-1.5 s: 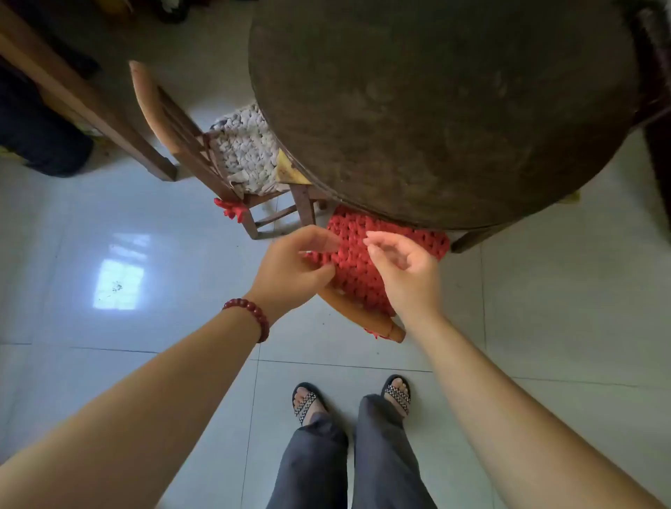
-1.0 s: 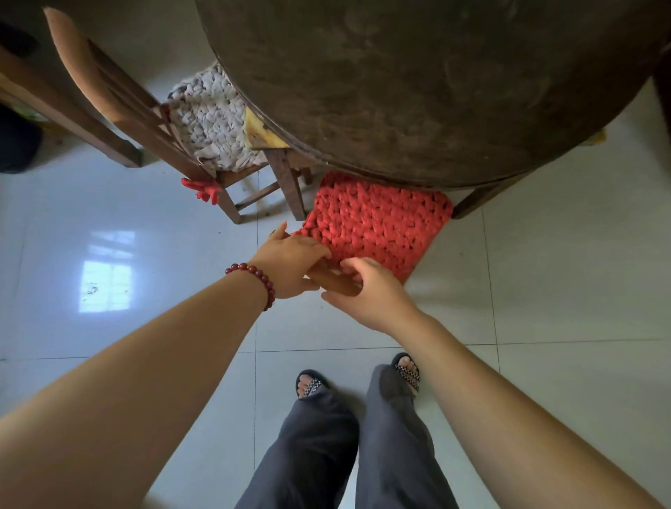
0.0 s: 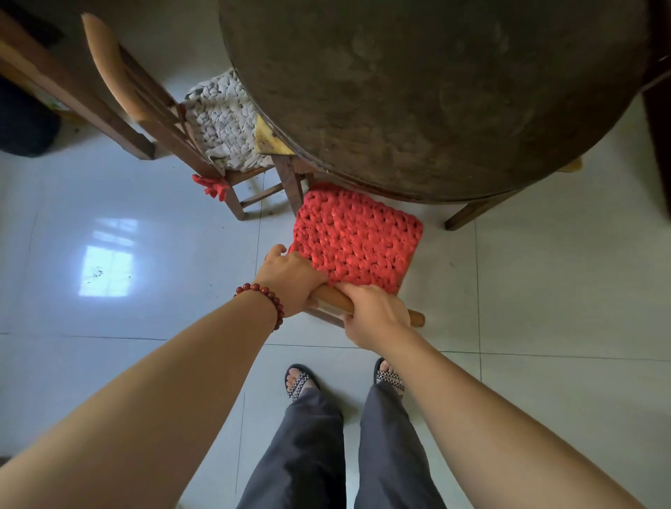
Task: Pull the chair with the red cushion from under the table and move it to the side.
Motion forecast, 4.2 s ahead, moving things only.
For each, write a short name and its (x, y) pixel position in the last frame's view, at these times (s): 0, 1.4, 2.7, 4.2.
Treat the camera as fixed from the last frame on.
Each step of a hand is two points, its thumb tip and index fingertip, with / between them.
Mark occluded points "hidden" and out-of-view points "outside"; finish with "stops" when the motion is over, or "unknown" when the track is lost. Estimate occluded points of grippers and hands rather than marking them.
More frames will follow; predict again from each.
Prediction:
wooden chair with red cushion: (351, 260) (121, 385) (105, 431) (145, 411)
left hand: (317, 293)/(320, 285) (103, 491)/(97, 483) outside outside
right hand: (345, 312)/(332, 290) (134, 465)/(99, 475) outside outside

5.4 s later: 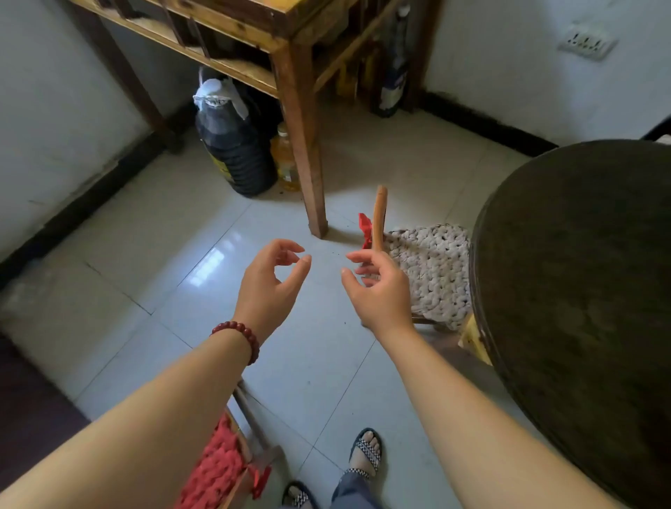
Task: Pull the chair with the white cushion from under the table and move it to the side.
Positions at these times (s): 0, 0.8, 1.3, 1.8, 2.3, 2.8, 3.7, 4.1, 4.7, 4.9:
wooden chair with white cushion: (414, 275) (414, 275) (414, 275) (414, 275) (414, 275) (418, 274) (417, 281) (409, 276) (394, 260) (395, 250)
left hand: (308, 255)/(303, 251) (341, 156)/(354, 143) (367, 167)/(395, 155) (387, 189)/(412, 181) (364, 188)/(384, 189) (360, 215)/(387, 215) (375, 229)/(381, 230) (369, 221)/(369, 221) (362, 205)/(362, 206) (366, 208)/(367, 208)
right hand: (344, 265)/(347, 255) (378, 169)/(382, 164) (417, 186)/(422, 176) (431, 211)/(438, 204) (389, 222)/(397, 217) (373, 244)/(391, 243) (375, 251)/(385, 254) (370, 249)/(378, 251) (371, 231)/(382, 231) (382, 233)/(392, 227)

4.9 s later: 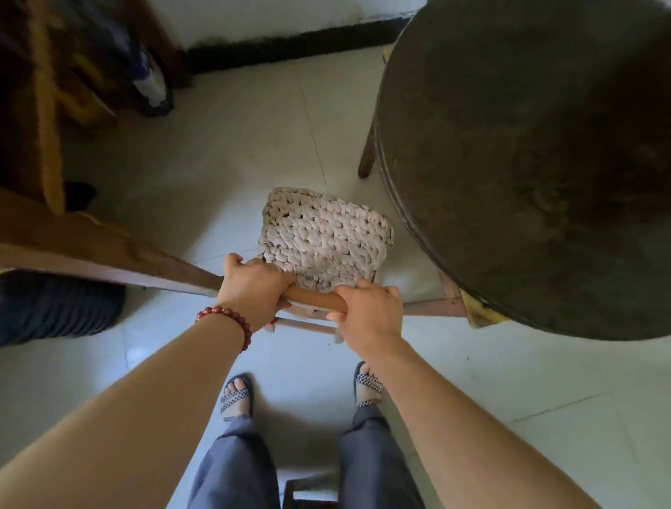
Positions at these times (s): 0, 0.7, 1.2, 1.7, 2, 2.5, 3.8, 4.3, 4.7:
wooden chair with white cushion: (320, 257) (275, 311) (265, 344) (218, 428) (217, 461) (216, 459) (224, 441) (226, 436) (205, 435)
left hand: (282, 290)/(283, 289) (243, 414)/(238, 395) (269, 487)/(245, 473) outside outside outside outside outside outside
right hand: (327, 305)/(328, 285) (292, 375)/(282, 359) (303, 432)/(289, 426) outside outside outside outside outside outside

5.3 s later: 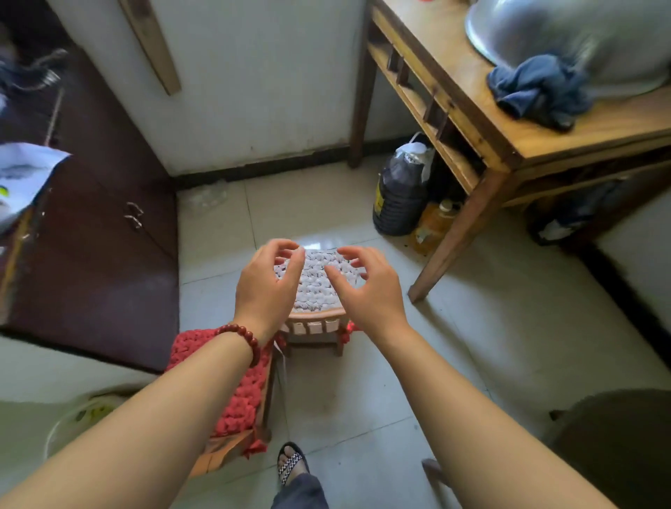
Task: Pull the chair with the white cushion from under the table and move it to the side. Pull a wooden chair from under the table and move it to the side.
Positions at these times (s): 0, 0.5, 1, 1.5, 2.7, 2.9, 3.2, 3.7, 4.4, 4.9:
left hand: (301, 248)/(301, 249) (513, 330)/(499, 320) unknown
right hand: (327, 266)/(335, 251) (517, 353)/(526, 320) unknown

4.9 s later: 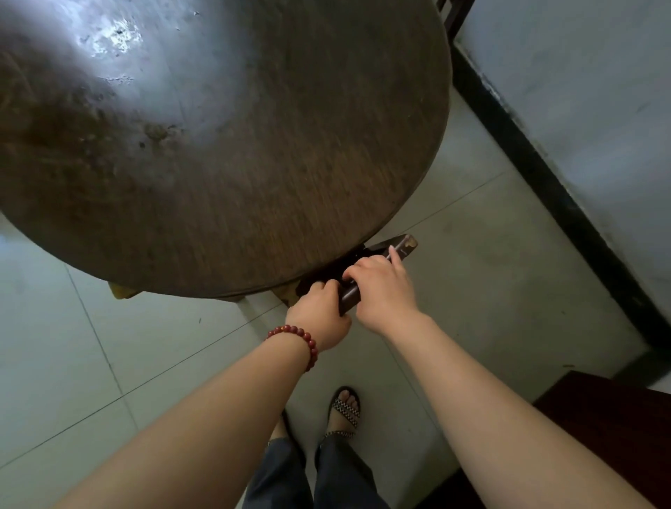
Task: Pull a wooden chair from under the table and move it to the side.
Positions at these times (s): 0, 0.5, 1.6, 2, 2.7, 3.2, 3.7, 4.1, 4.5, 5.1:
dark wooden chair with chipped paint: (344, 283) (334, 291) (257, 345) (157, 415) outside outside outside outside outside outside
left hand: (346, 312)/(341, 289) (337, 317)/(336, 309) (242, 419)/(236, 413) outside/(52, 507) outside outside outside outside outside outside
right hand: (356, 296)/(340, 273) (342, 303)/(335, 297) (238, 416)/(231, 407) outside/(54, 489) outside outside outside outside outside outside

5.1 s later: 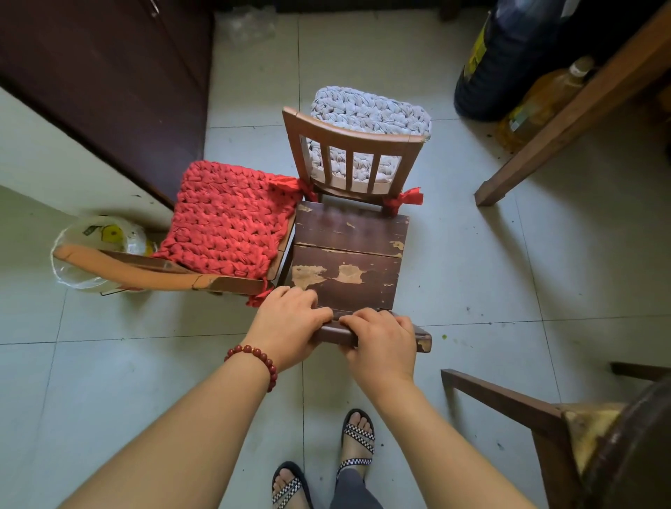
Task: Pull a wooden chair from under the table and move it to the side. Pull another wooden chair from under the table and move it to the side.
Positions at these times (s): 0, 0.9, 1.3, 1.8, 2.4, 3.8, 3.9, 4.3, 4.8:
left hand: (328, 328)/(328, 317) (329, 331)/(319, 293) unknown
right hand: (341, 341)/(342, 325) (337, 322)/(346, 297) unknown

